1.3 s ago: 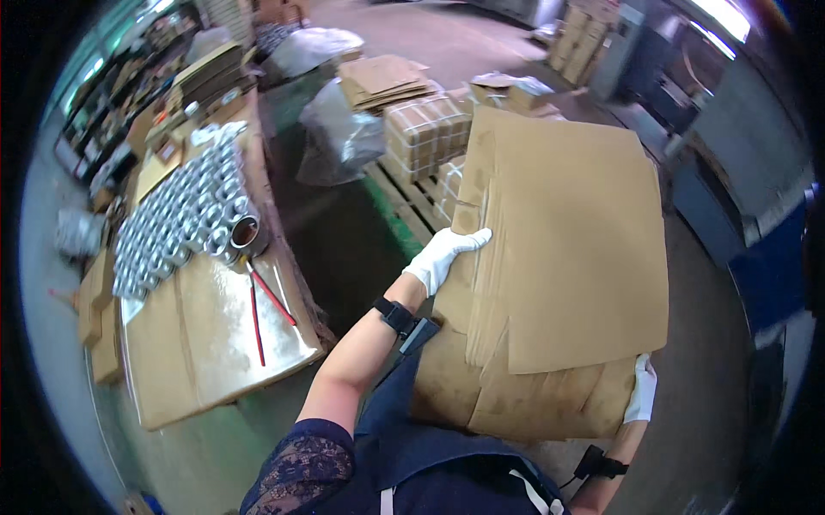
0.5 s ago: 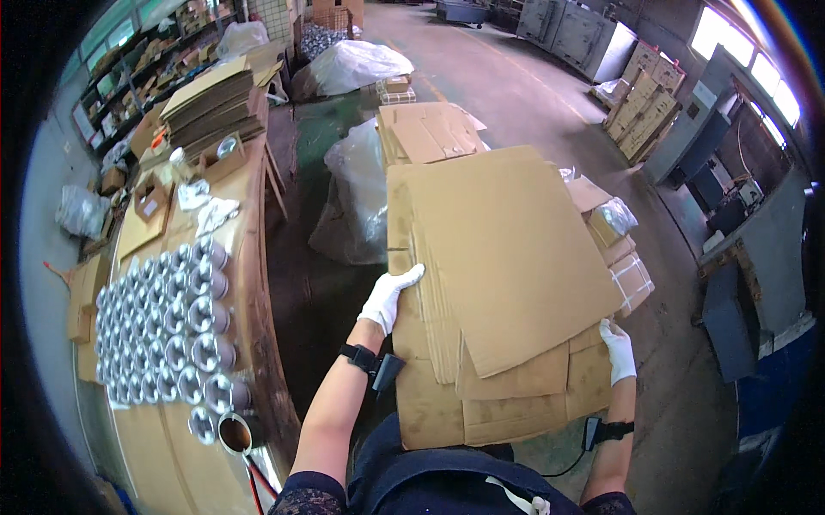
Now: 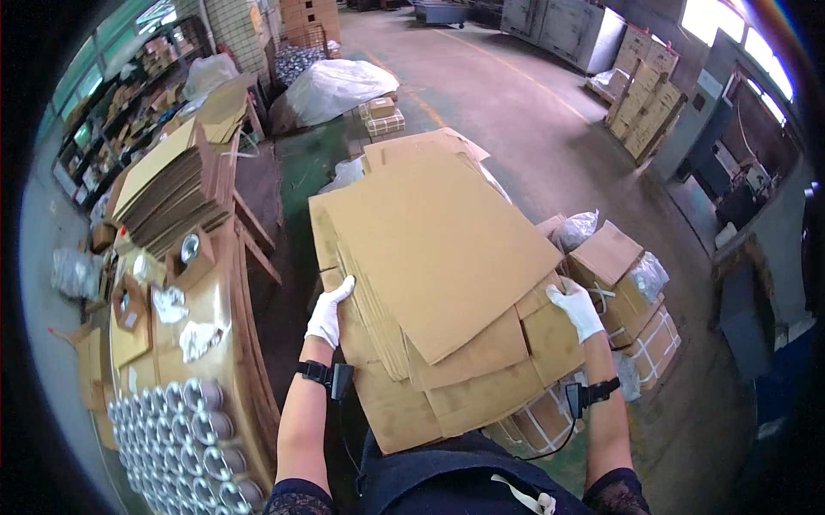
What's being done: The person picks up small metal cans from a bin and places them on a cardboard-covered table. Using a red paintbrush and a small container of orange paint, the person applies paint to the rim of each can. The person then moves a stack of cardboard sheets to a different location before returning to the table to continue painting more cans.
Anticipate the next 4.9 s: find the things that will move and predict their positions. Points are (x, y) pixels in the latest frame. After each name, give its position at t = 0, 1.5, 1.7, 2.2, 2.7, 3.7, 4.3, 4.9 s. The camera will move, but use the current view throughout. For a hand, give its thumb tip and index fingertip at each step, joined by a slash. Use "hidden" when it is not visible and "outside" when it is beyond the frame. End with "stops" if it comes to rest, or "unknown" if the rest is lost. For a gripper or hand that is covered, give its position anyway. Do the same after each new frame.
left hand: (351, 280)/(358, 276) (482, 452)/(479, 444) (506, 494)/(505, 485) outside outside unknown
right hand: (546, 288)/(552, 278) outside outside outside outside unknown

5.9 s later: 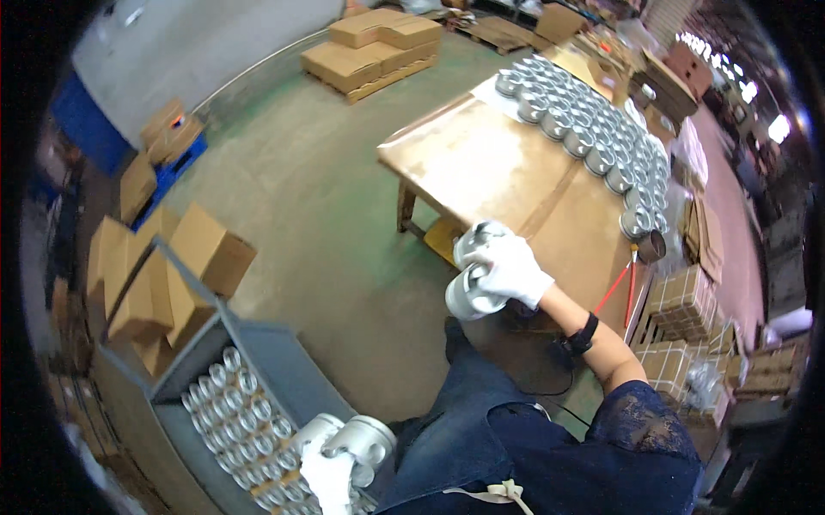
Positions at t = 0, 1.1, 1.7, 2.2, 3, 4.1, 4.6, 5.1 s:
thin red paintbrush: (610, 291) (610, 291) (610, 291) (610, 291) (610, 291) (610, 291) (602, 296) (684, 280)
silver metal can: (366, 510) (366, 510) (366, 510) (372, 501) outside (447, 174) (472, 129) (464, 137)
silver metal can: (385, 503) (385, 503) (385, 503) (394, 489) outside (459, 220) (474, 167) (490, 147)
silver metal can: (318, 438) (521, 159) stops
silver metal can: (362, 445) (524, 187) stops
silver metal can: (481, 245) (572, 185) stops
silver metal can: (474, 294) (565, 208) stops
silver metal can: (346, 491) (346, 491) (346, 491) (352, 480) (280, 492) (604, 224) stops
silver metal can: (368, 479) (368, 479) (368, 479) (379, 465) (320, 505) (587, 247) stops
left hand: (344, 449)/(331, 434) (405, 252)/(401, 240) (391, 509)/(387, 509) (380, 485)/(383, 488) outside (444, 215)/(448, 203) (469, 162)/(472, 162) (461, 144)/(446, 142)
right hand: (481, 274)/(468, 262) (463, 206)/(457, 201) (325, 480)/(323, 478) (363, 475)/(359, 473) (311, 497)/(297, 502) (594, 238)/(593, 230) (618, 287)/(616, 280) (681, 267)/(663, 270)

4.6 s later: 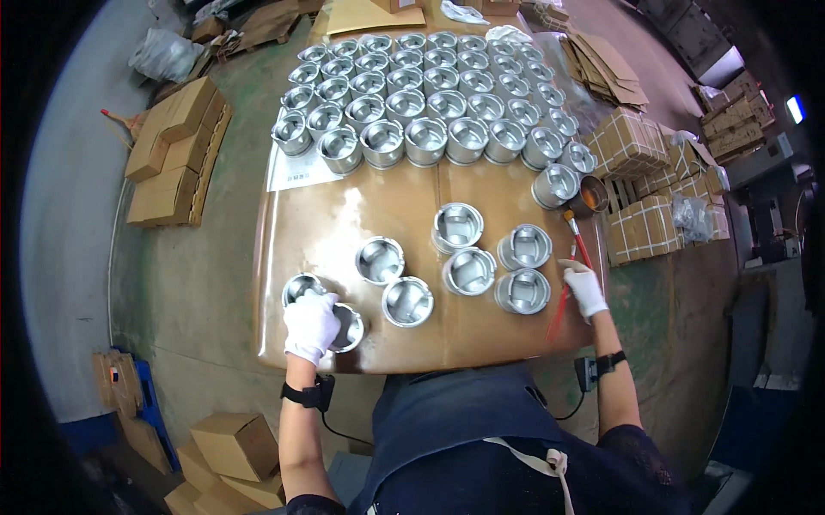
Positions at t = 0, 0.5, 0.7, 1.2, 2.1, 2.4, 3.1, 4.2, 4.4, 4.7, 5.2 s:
thin red paintbrush: (561, 306) (645, 252) (634, 231) (626, 228) (553, 178) (508, 324) (543, 246) (628, 219) (634, 227) (597, 243) (596, 187)
silver metal can: (303, 292) (302, 293) (269, 296) (393, 241) (430, 260) (395, 251) (292, 164) (307, 158) stops
silver metal can: (343, 327) (338, 320) (338, 320) (338, 320) (338, 320) (338, 320) (338, 320) (359, 286) (449, 229) (494, 219) (516, 230)
left hand: (333, 310)/(335, 300) (308, 285)/(295, 289) (268, 294)/(268, 288) (362, 246)/(372, 230) (432, 262)/(418, 251) (394, 242)/(394, 238) (305, 166)/(301, 165) (345, 294)/(337, 276) (436, 247)/(429, 220) (467, 212)/(473, 205) (515, 230)/(504, 223)
right hand: (571, 271)/(565, 257) (635, 215)/(614, 226) (617, 201)/(602, 208) (597, 188)/(580, 194) (474, 193)/(475, 213) (436, 295)/(461, 293) (481, 237)/(481, 240) (609, 195)/(600, 203) (610, 189)/(591, 200) (567, 202)/(548, 225) (556, 178)/(549, 204)

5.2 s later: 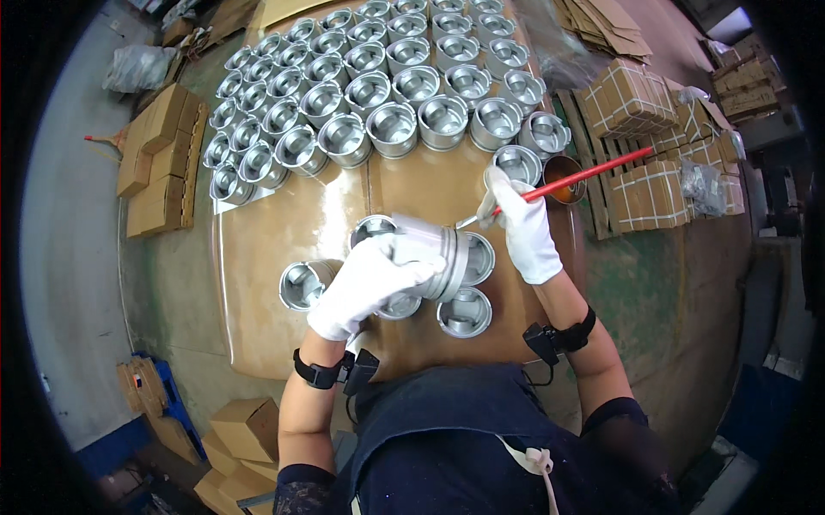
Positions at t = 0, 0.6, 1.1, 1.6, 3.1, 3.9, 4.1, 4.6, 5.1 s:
thin red paintbrush: (557, 185) (582, 261) (629, 237) (620, 228) (569, 246) (615, 209) (617, 217) (534, 268) (550, 203)
silver metal can: (429, 257) (449, 162) (466, 163) stops
silver metal can: (373, 233) (373, 233) (374, 231) (376, 229) (408, 167) (415, 167) stops
silver metal can: (398, 303) (398, 303) (398, 303) (398, 303) (398, 303) (397, 281) (391, 280) (404, 245) (412, 288)
left hand: (426, 259)/(424, 241) (468, 187)/(457, 180) (436, 192)/(420, 199) (392, 231)/(381, 223) (424, 182)/(418, 182) (410, 297)/(389, 279) (396, 285)/(383, 270) (367, 242)/(393, 232) (412, 288)/(411, 280)
right hand: (492, 179)/(485, 213) (527, 225)/(518, 248) (590, 188)/(572, 200) (592, 182)/(571, 191) (502, 214)/(496, 239) (589, 182)/(577, 192) (594, 180)/(577, 190) (487, 226)/(464, 252) (471, 224)/(473, 245)

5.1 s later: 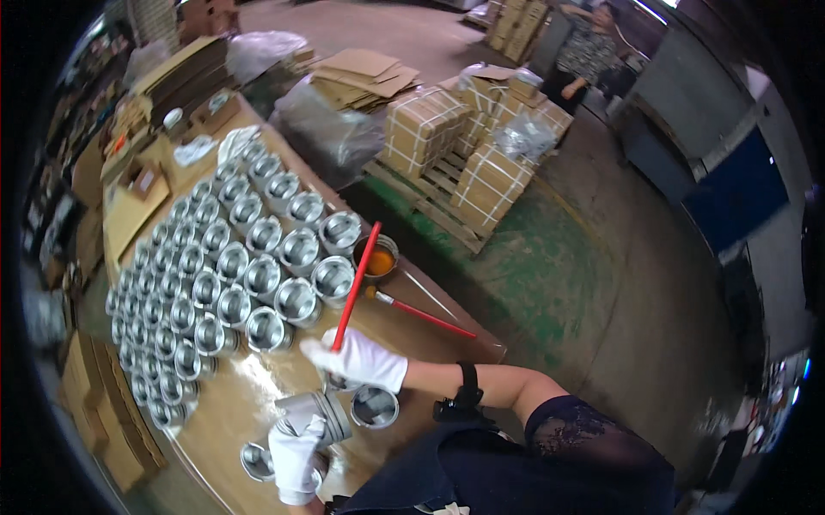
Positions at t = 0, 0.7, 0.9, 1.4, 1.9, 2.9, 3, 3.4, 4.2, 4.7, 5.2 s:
thin red paintbrush: (355, 294) (417, 346) (419, 331) (403, 283) (276, 77) (424, 234) (423, 245) (329, 379) (353, 405) (382, 320) (444, 235)
silver metal can: (259, 461) (259, 461) (259, 461) (259, 461) (256, 463) (238, 457) (241, 443) (274, 423) (265, 429) (210, 388) (238, 362)
silver metal can: (313, 418) (256, 398) (244, 372) (240, 358) stops
left hand: (315, 418)/(313, 413) (273, 394)/(260, 399) (266, 367)/(254, 370) (263, 364)/(252, 357) (271, 455)/(266, 451) (237, 455)/(235, 446) (240, 452)/(230, 438) (251, 438)/(257, 416) (260, 423)/(261, 424) (234, 386)/(224, 385) (328, 467)/(314, 482)
right hand: (308, 352)/(326, 363) (359, 364)/(372, 381) (358, 350)/(373, 372) (349, 282)/(349, 309) (213, 82)/(209, 93) (389, 236)/(393, 254) (377, 244)/(378, 264) (279, 381)/(295, 403) (315, 436)/(312, 433) (325, 341)/(339, 356) (402, 235)/(402, 248)

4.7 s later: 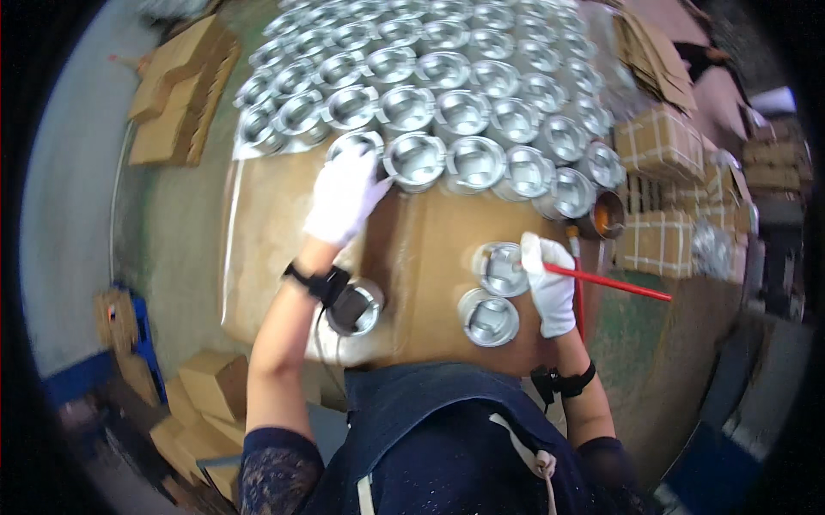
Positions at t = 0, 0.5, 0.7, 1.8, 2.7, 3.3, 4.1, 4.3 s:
thin red paintbrush: (593, 278) (650, 258) (646, 267) (533, 308) (648, 269) (642, 273) (557, 228) (522, 321)
silver metal can: (356, 154) (415, 160) stops
silver metal can: (355, 306) (353, 301) (349, 283) (400, 278) (357, 159) stops
silver metal can: (489, 317) (489, 317) (489, 317) (489, 317) (489, 317) (428, 313) (422, 297) (397, 283)
left hand: (384, 176)/(372, 165) (380, 318)/(354, 320) (352, 281)/(352, 274) (404, 277)/(403, 267) (483, 320)/(488, 312) (432, 312)/(433, 300) (415, 285)/(423, 274) (403, 272)/(406, 268)
right hand: (532, 236)/(520, 257) (630, 222)/(616, 227) (636, 223)/(615, 225) (439, 276)/(449, 286) (629, 226)/(607, 230) (631, 225)/(606, 226) (490, 219)/(475, 257) (435, 293)/(446, 299)

